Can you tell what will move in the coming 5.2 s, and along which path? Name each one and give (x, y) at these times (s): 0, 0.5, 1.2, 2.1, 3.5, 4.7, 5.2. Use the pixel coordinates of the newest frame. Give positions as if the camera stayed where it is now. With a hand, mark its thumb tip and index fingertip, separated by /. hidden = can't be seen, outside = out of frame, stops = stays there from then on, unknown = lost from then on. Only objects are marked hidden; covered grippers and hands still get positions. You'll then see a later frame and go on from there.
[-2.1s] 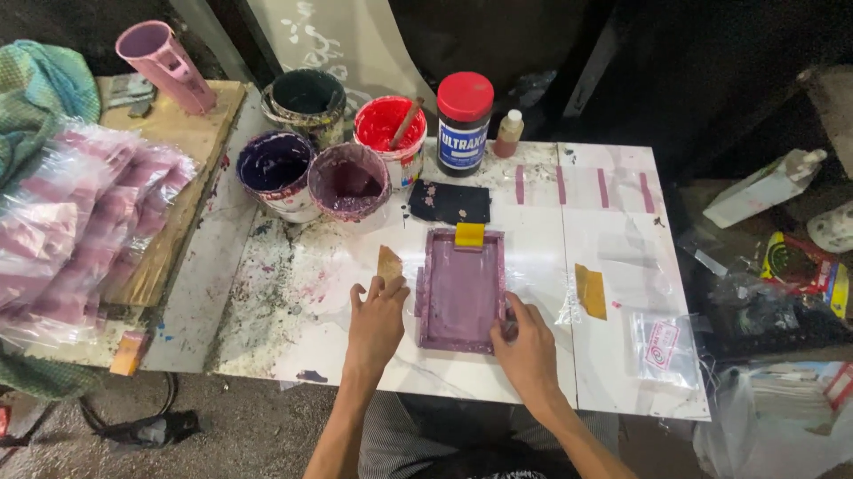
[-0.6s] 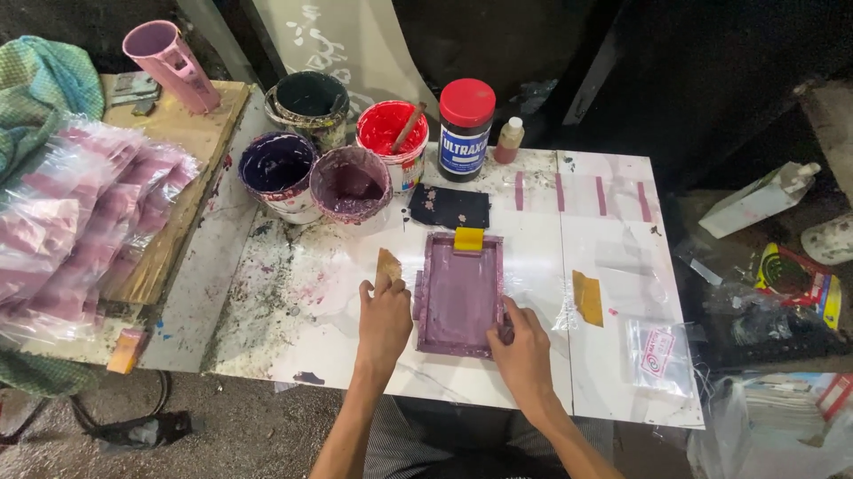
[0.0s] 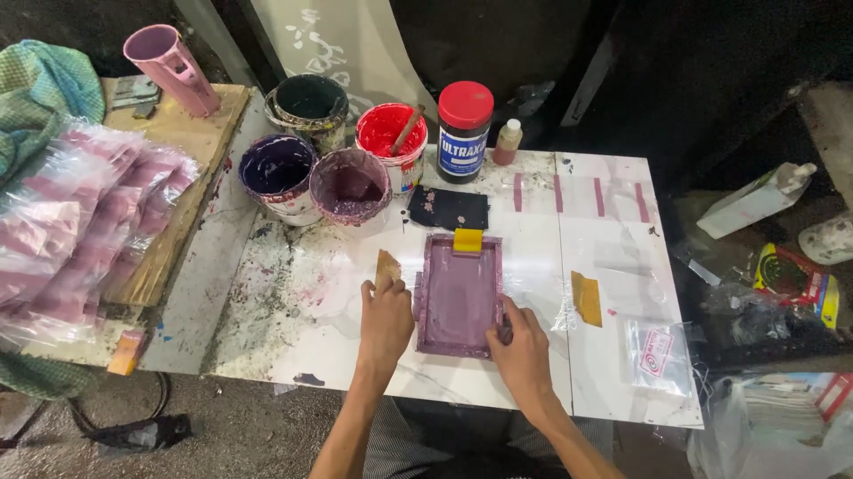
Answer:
purple-stained screen printing frame: (461, 297) (460, 297) (460, 296) (512, 300) stops
small yellow squeegee: (468, 241) (468, 241) (468, 241) (515, 245) stops
right hand: (490, 330)/(502, 295) (491, 328)/(501, 294) (492, 326)/(509, 294) (548, 330)/(556, 305) stops

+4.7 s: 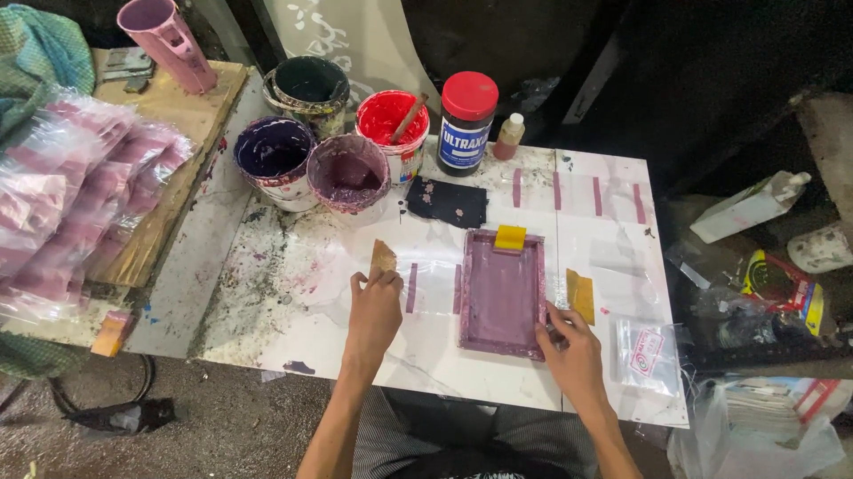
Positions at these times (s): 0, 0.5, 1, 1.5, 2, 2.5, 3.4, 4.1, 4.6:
small yellow squeegee: (510, 238) (510, 238) (510, 238) (510, 238) (509, 239) (504, 289) (499, 326) (495, 252) (497, 316)
left hand: (379, 299)/(398, 291) (380, 297)/(397, 292) (394, 287)/(402, 271) (489, 352)/(472, 301) (488, 353)/(472, 302) (485, 350)/(469, 302) stops
right hand: (538, 329)/(546, 302) (537, 328)/(545, 303) (549, 323)/(549, 303) (557, 276)/(549, 257) (514, 239)/(511, 234) (511, 307)/(499, 288) (509, 333)/(501, 334) (499, 257)/(495, 263) (524, 323)/(495, 316)

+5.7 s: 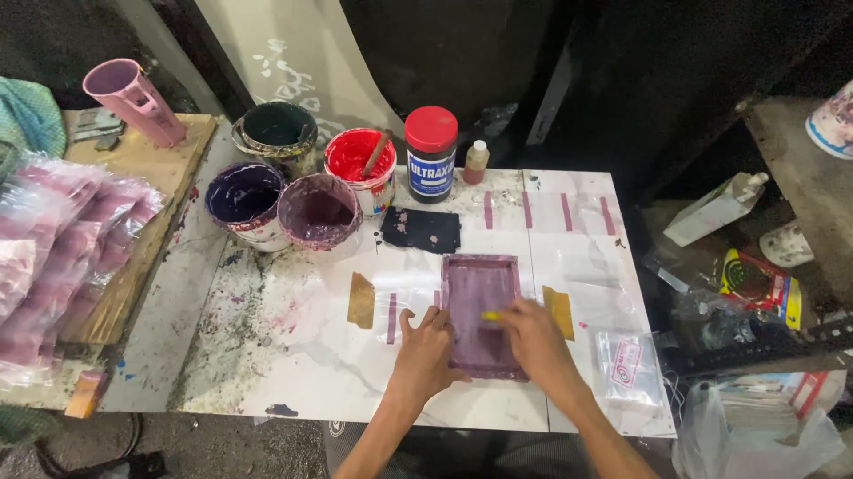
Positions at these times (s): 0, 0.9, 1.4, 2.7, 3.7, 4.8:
small yellow squeegee: (493, 315) (475, 271) (477, 354) (477, 317) (476, 275) (488, 290)
right hand: (505, 324)/(489, 313) (491, 273)/(473, 270) (494, 356)/(487, 362) (496, 321)/(476, 318) (486, 281)/(472, 272) (499, 294)/(490, 297)

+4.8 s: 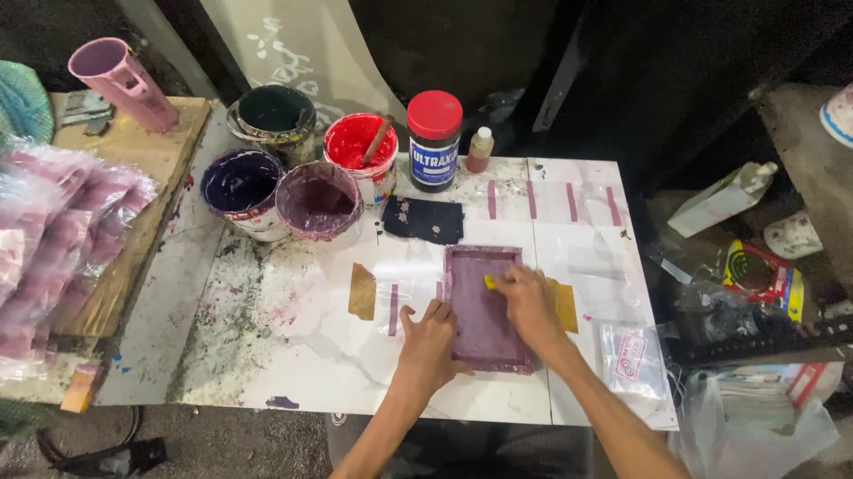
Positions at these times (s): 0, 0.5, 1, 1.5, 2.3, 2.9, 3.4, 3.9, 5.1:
small yellow squeegee: (492, 282) (497, 300) (483, 292) (479, 274) (485, 264) (482, 258) (481, 317) (481, 283) (472, 334)
right hand: (503, 286)/(494, 289) (509, 306)/(499, 314) (494, 298)/(484, 302) (486, 278)/(480, 281) (489, 265)/(482, 265) (504, 263)/(494, 269) (496, 323)/(478, 318) (493, 290)/(480, 286) (492, 345)/(477, 337)

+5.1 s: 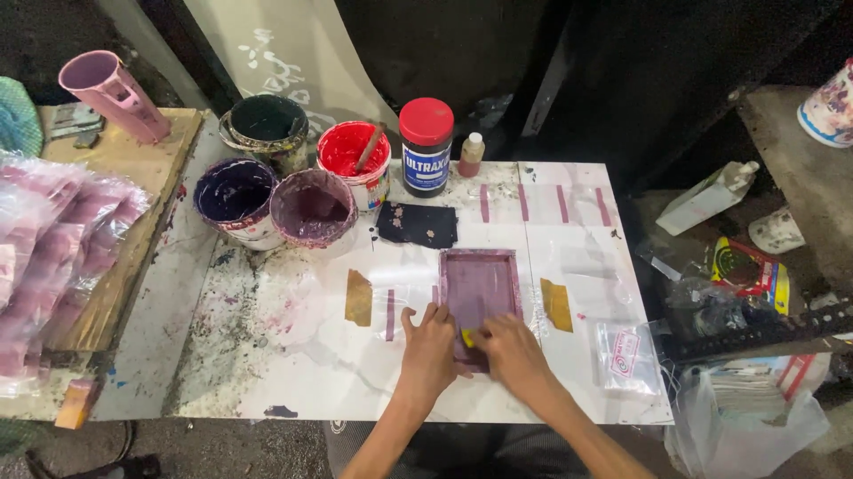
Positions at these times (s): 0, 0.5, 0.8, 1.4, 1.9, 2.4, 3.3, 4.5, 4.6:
small yellow squeegee: (469, 338) (484, 270) (483, 309) (476, 283) (474, 269) (479, 346) (475, 259) stops
left hand: (470, 375)/(451, 333) (471, 376)/(450, 335) (469, 376)/(449, 337) (469, 377)/(448, 340) (472, 375)/(452, 337) (471, 374)/(451, 333) (471, 374)/(452, 336) (402, 346)/(416, 336) (403, 346)/(415, 337)
right hand: (489, 348)/(474, 341) (498, 275)/(486, 270) (506, 320)/(486, 310) (492, 296)/(480, 286) (489, 272)/(472, 265) (496, 359)/(477, 344) (480, 259)/(471, 264) (516, 341)/(523, 315) (515, 342)/(523, 315)

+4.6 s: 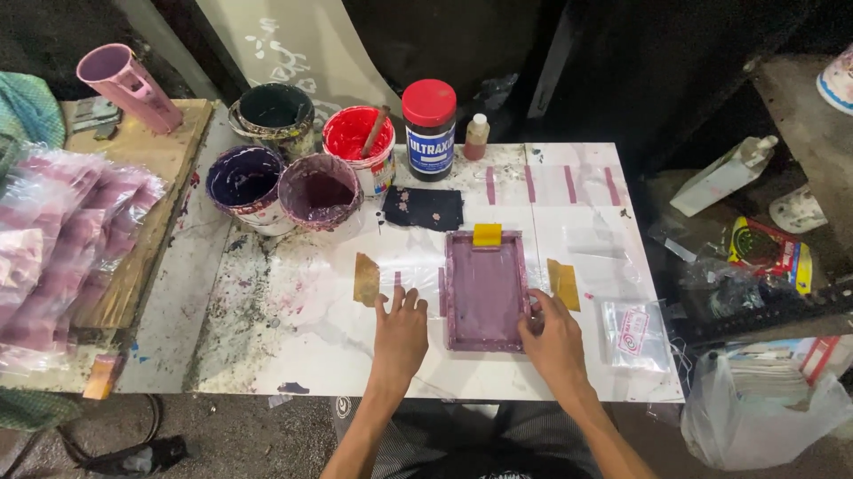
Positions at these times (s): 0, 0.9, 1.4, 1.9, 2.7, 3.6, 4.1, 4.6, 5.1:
purple-stained screen printing frame: (485, 291) (485, 291) (484, 291) (485, 291) (502, 284) (532, 290) stops
small yellow squeegee: (486, 236) (486, 236) (486, 236) (486, 236) (500, 228) (532, 235) stops
right hand: (521, 318)/(529, 292) (522, 319)/(529, 292) (523, 319)/(528, 288) (522, 318)/(528, 287) (541, 309)/(546, 288) (574, 318)/(579, 297) stops

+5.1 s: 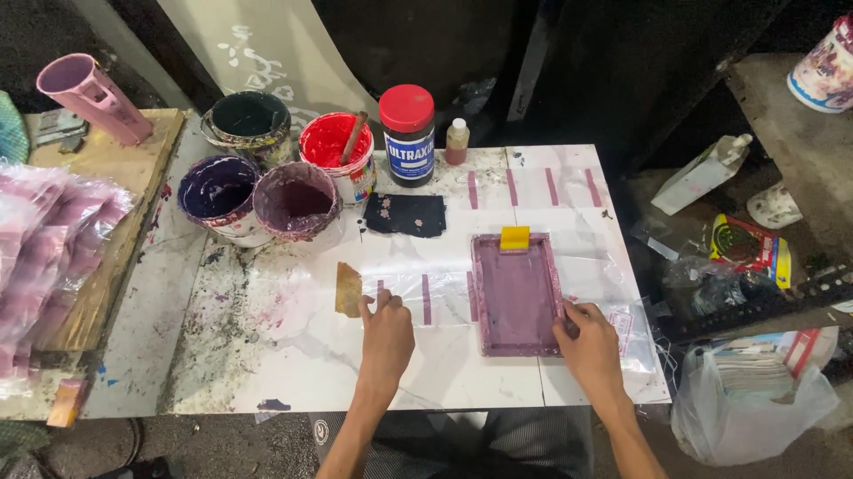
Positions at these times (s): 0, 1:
left hand: (386, 325)/(401, 336) (465, 333)/(475, 307)

